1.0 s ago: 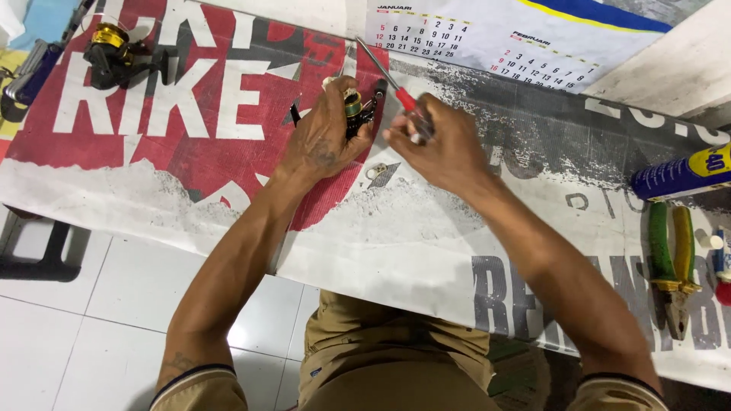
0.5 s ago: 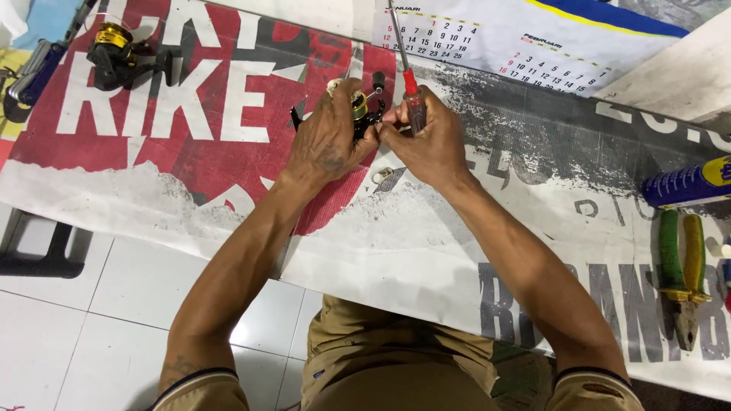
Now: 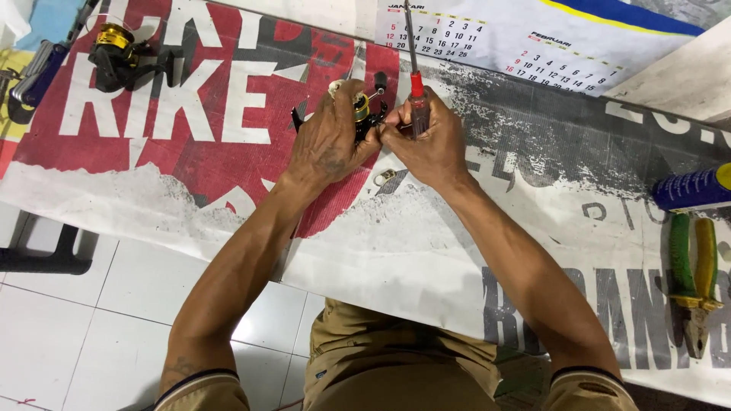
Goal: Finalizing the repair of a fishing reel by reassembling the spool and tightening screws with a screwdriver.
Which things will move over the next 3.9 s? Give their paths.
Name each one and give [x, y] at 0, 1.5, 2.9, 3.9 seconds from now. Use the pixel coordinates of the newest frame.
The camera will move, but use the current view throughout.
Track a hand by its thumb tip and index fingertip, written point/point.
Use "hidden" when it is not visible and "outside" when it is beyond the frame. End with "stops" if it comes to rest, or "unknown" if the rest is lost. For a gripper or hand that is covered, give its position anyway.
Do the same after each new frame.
black and gold fishing reel with green line: [362, 112] [352, 109] [347, 107] [353, 111]
red-handled screwdriver: [416, 81] [434, 72] [442, 61] [448, 61]
left hand: [372, 131]/[362, 86] [370, 120]/[350, 82] [361, 114]/[342, 71] [365, 125]/[353, 79]
right hand: [388, 125]/[408, 120] [394, 128]/[412, 119] [395, 119]/[418, 109] [399, 115]/[419, 107]

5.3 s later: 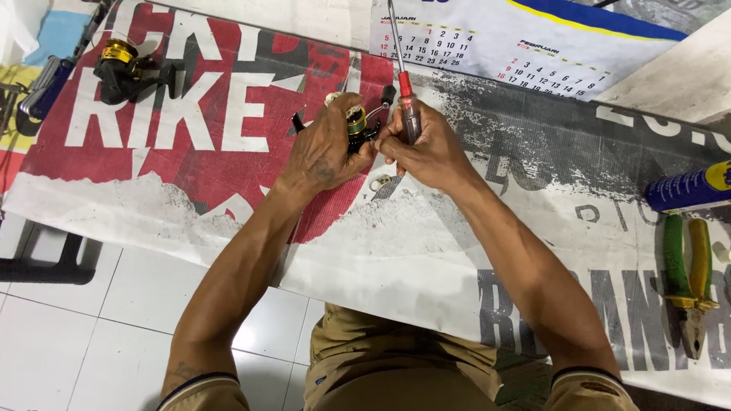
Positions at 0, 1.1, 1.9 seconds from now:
red-handled screwdriver: [404, 82] [373, 101] [388, 88]
right hand: [386, 144]/[396, 130] [382, 135]/[388, 130] [370, 131]/[380, 117]

